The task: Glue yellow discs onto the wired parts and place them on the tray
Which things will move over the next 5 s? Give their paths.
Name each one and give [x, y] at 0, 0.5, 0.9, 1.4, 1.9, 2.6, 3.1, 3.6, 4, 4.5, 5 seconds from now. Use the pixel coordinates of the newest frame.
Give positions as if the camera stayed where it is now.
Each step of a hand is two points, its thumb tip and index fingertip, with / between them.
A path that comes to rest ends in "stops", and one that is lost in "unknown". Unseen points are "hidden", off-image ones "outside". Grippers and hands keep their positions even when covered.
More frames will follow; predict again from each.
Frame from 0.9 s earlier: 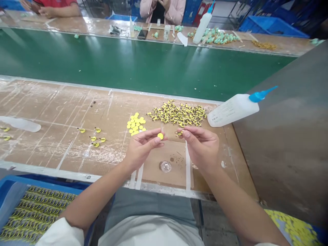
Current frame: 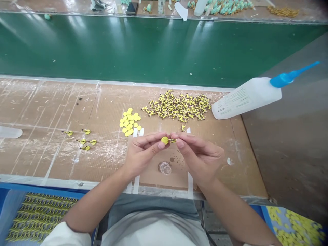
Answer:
yellow and black wired part: [172, 141] [171, 142] [171, 141] [170, 141] [169, 141] [168, 141] [167, 141] stops
right hand: [178, 143]/[181, 137] [176, 145]/[180, 138] [176, 145]/[179, 138] [175, 145]/[179, 139] [175, 145]/[178, 139] [173, 145]/[176, 139] [173, 145]/[177, 141] [173, 145]/[175, 140] [172, 145]/[175, 141] [172, 145]/[174, 140] [170, 145]/[171, 139]

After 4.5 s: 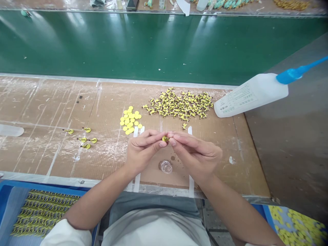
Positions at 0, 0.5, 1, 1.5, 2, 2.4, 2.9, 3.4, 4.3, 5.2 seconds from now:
yellow disc: [165, 139] [164, 139] [164, 137] [163, 136] [167, 137] [167, 138] [166, 140] [166, 142] [162, 136] [117, 134]
yellow and black wired part: [167, 139] [165, 139] [165, 137] [167, 137] [168, 137] [168, 138] [167, 139] [167, 141] [163, 135] [116, 134]
left hand: [166, 146]/[163, 134] [164, 146]/[163, 134] [164, 140]/[165, 132] [164, 136]/[164, 130] [166, 136]/[169, 132] [167, 137]/[169, 133] [167, 146]/[167, 135] [166, 147]/[168, 137] [133, 157]/[134, 147] [109, 172]/[112, 167]
right hand: [173, 144]/[176, 139] [171, 143]/[172, 138] [171, 138]/[172, 133] [169, 135]/[168, 131] [171, 134]/[172, 128] [171, 134]/[172, 128] [173, 143]/[174, 140] [173, 144]/[174, 142] [165, 135]/[168, 130] [92, 135]/[95, 134]

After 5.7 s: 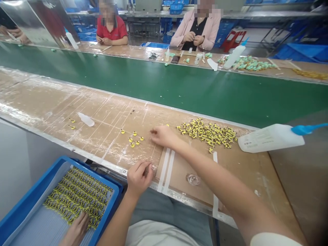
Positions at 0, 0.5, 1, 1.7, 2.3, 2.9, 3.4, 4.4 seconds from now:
yellow disc: hidden [173, 139] [211, 162] [213, 168] [195, 136] [199, 144] [199, 144] [184, 155]
yellow and black wired part: [211, 150] [211, 150] [211, 150] [211, 150] [211, 150] [212, 145] [211, 146] [212, 159]
left hand: [149, 167]/[152, 164] [150, 166]/[152, 163] [183, 162]/[185, 154] [212, 173]/[207, 164] [196, 137]/[193, 132] [200, 146]/[200, 141] [200, 145]/[199, 141] [187, 158]/[183, 152]
right hand: [153, 139]/[151, 134] [173, 143]/[173, 138] [218, 165]/[224, 163] [222, 182]/[227, 176] [210, 155]/[211, 148] [216, 147]/[213, 148] [214, 147]/[212, 146] [217, 164]/[213, 157]

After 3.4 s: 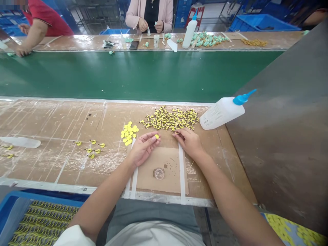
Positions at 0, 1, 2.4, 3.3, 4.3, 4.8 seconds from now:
yellow disc: [157, 137] [142, 154] [144, 154] [144, 154] [143, 153] [151, 154]
yellow and black wired part: [175, 133] [172, 148] [158, 171] [159, 171] [167, 158] [160, 152]
left hand: [157, 138]/[157, 133] [144, 157]/[142, 150] [145, 157]/[143, 149] [144, 157]/[143, 149] [142, 156]/[142, 148] [149, 156]/[151, 149]
right hand: [175, 134]/[174, 134] [173, 155]/[172, 146] [162, 173]/[158, 171] [164, 173]/[158, 170] [168, 159]/[169, 154] [162, 152]/[163, 147]

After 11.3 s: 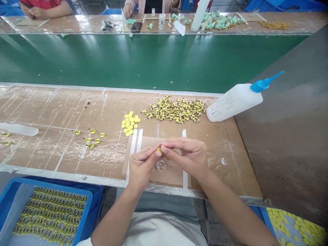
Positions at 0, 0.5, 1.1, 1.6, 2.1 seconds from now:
yellow disc: [159, 150] [160, 151] [160, 151] [162, 158] [164, 156]
yellow and black wired part: [160, 150] [161, 151] [161, 150] [163, 157] [165, 155]
left hand: [160, 153]/[160, 145] [160, 151]/[163, 147] [159, 153]/[159, 145] [163, 164]/[162, 152] [165, 162]/[165, 150]
right hand: [164, 151]/[164, 146] [162, 149]/[164, 140] [164, 150]/[164, 144] [169, 160]/[168, 156] [170, 157]/[170, 153]

